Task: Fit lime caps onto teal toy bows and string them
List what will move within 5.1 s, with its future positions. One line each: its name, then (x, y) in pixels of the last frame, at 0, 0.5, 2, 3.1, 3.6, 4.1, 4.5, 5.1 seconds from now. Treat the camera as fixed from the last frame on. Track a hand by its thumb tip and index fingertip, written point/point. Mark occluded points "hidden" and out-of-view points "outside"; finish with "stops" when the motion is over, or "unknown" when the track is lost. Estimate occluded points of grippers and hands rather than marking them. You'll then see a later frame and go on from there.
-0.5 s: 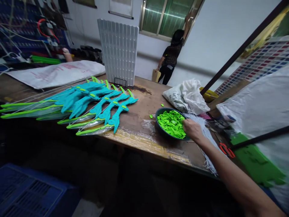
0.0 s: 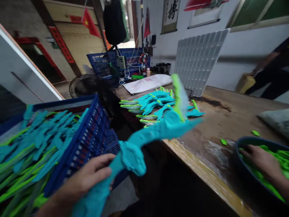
teal toy bow with lime tips: (131, 156) (164, 164) (165, 169) (152, 157) (140, 143) (152, 146) (163, 158) (163, 160)
small lime cap: hidden hidden (170, 175) (150, 158) (136, 141) hidden hidden hidden
small lime cap: hidden hidden hidden hidden hidden hidden (184, 171) (166, 163)
left hand: (118, 173)/(124, 167) (158, 168)/(159, 166) (169, 175)/(164, 169) (155, 173)/(151, 161) (152, 153)/(148, 145) (154, 150)/(152, 159) (165, 161)/(164, 163) (166, 167)/(167, 167)
right hand: (234, 136)/(244, 146) (255, 144)/(262, 153) (173, 176)/(172, 171) (258, 168)/(266, 167) (261, 169)/(269, 169) (255, 153)/(255, 154) (186, 172)/(186, 167) (169, 165)/(168, 166)

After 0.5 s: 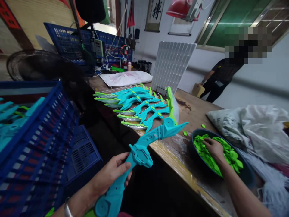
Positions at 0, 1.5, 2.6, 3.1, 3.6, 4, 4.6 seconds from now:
teal toy bow with lime tips: (139, 156) (139, 160) (128, 151) (116, 138) (128, 140) (139, 151) (138, 152)
small lime cap: hidden (144, 164) (125, 152) (112, 136) hidden hidden hidden
small lime cap: hidden hidden hidden hidden hidden (155, 159) (141, 154)
left hand: (133, 160)/(134, 158) (143, 165)/(138, 160) (130, 165)/(126, 155) (128, 146)/(125, 140) (130, 143)/(128, 152) (140, 153)/(139, 155) (141, 158)/(141, 158)
right hand: (203, 134)/(206, 140) (146, 165)/(146, 161) (203, 150)/(206, 149) (204, 151)/(208, 150) (202, 140)/(202, 141) (157, 160)/(157, 155) (143, 156)/(142, 157)

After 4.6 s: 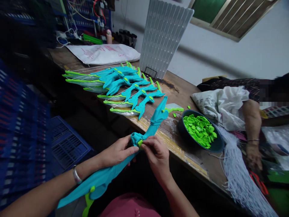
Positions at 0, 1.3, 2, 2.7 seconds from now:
teal toy bow with lime tips: (136, 140) (146, 149) (146, 152) (144, 152)
small lime cap: (140, 143) (146, 154) (148, 157) (146, 157)
right hand: (143, 145)/(142, 146) (150, 164)/(149, 148) (151, 160)/(153, 151) (148, 159)/(151, 149)

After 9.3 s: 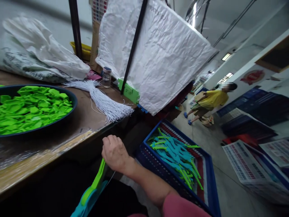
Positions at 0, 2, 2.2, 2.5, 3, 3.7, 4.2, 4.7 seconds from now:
teal toy bow with lime tips: (82, 209) hidden hidden hidden outside hidden hidden hidden
white bowstring: (111, 178) outside outside outside outside hidden hidden hidden
right hand: (103, 146)/(104, 146) outside unknown

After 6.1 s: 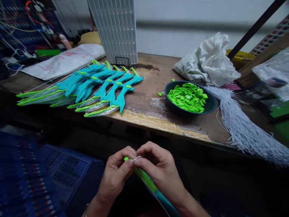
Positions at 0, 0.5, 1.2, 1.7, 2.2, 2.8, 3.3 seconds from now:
teal toy bow with lime tips: (159, 195) (154, 191) (149, 187) (140, 173) (129, 158) (152, 187) (148, 182)
white bowstring: (147, 184) (151, 190) (142, 176) (140, 166) (141, 162) (154, 190) (146, 177)
left hand: (132, 159)/(135, 163) (134, 154)/(133, 164) (137, 158)/(136, 166) (139, 157)/(136, 166) stops
right hand: (134, 159)/(137, 161) (136, 160)/(140, 167) (142, 160)/(142, 167) (144, 163)/(140, 169) (140, 166)/(138, 161) (148, 162)/(144, 166) (146, 161)/(143, 160)

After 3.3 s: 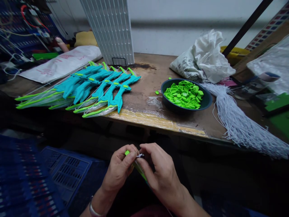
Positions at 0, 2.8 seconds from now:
right hand: (141, 156)/(139, 155) (156, 163)/(158, 162)

